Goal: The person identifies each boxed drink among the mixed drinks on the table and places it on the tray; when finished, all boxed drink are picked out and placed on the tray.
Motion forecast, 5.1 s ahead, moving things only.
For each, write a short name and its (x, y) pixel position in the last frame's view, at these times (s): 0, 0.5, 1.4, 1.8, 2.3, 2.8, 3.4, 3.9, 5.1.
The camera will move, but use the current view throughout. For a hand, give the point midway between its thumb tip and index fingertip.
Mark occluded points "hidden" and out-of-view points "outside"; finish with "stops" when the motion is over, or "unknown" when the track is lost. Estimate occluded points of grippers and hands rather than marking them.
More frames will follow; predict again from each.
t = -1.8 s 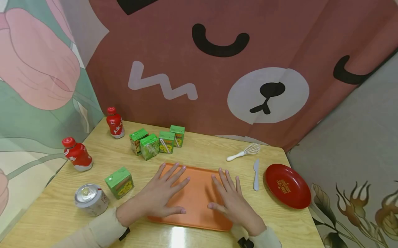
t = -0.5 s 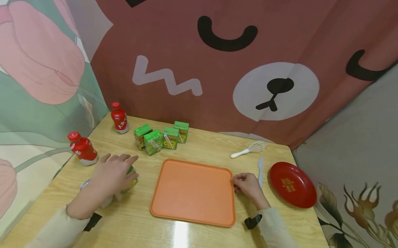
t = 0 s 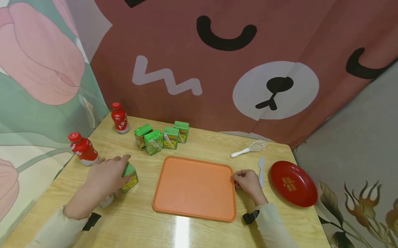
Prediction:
green juice box: (127, 178) (131, 176) (213, 166) (223, 168) stops
left hand: (131, 170) (135, 172) (218, 162) (229, 167) (229, 167) (230, 168) (229, 161) (180, 140) (161, 139)

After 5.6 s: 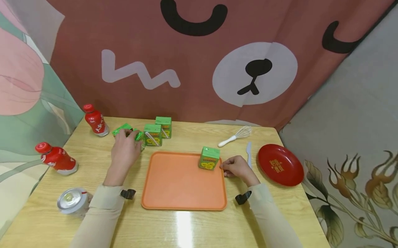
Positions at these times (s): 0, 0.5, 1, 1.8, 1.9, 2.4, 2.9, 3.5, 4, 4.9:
shiny green juice box: (137, 140) (137, 140) (139, 145) (187, 162) (189, 160) (190, 158) stops
green and brown juice box: (122, 132) (122, 132) (122, 132) (122, 132) (122, 132) (122, 132) (122, 132) (122, 132) (122, 132) (128, 138)
left hand: (141, 137) (140, 136) (141, 144) (191, 161) (193, 160) (194, 156) (194, 156) (193, 150) (151, 126) (127, 131)

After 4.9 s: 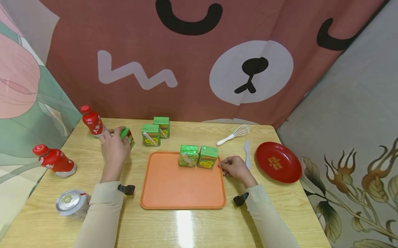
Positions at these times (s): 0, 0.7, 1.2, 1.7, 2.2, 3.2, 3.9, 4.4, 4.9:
green and brown juice box: (126, 138) (125, 137) (125, 137) (125, 137) (125, 137) (152, 150) (165, 157) stops
left hand: (125, 132) (126, 131) (126, 130) (126, 131) (126, 131) (156, 146) (169, 155) (170, 154) (157, 132)

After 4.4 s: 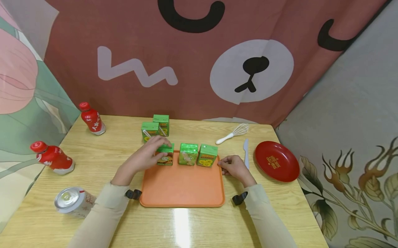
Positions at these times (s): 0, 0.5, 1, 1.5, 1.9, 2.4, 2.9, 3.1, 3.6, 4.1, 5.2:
green juice box with straw: (150, 132) (150, 133) (151, 133) (149, 135) (149, 134) (142, 139) (143, 141) (142, 141) (139, 142) (154, 139) (207, 174)
left hand: (170, 152) (157, 130) (152, 128) (150, 128) (150, 128) (144, 133) (146, 133) (146, 134) (144, 136) (159, 137) (213, 175)

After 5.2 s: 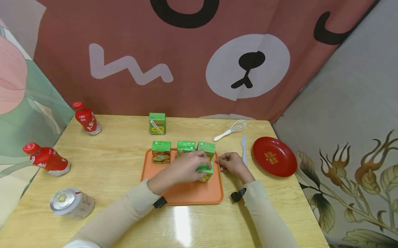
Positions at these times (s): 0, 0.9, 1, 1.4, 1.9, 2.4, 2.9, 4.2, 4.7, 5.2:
green juice box with straw: (157, 123) (157, 123) (157, 123) (158, 123) (159, 123) (156, 123) (156, 124) (152, 127) stops
left hand: (210, 173) (187, 131) (177, 122) (161, 117) (160, 121) (156, 120) (154, 119) (157, 123) (156, 122) (153, 121)

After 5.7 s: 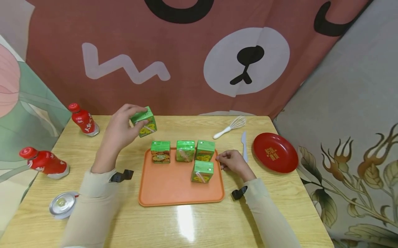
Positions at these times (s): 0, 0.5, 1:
green juice box with straw: (145, 122) (152, 142) (159, 169)
left hand: (148, 117) (156, 139) (165, 167)

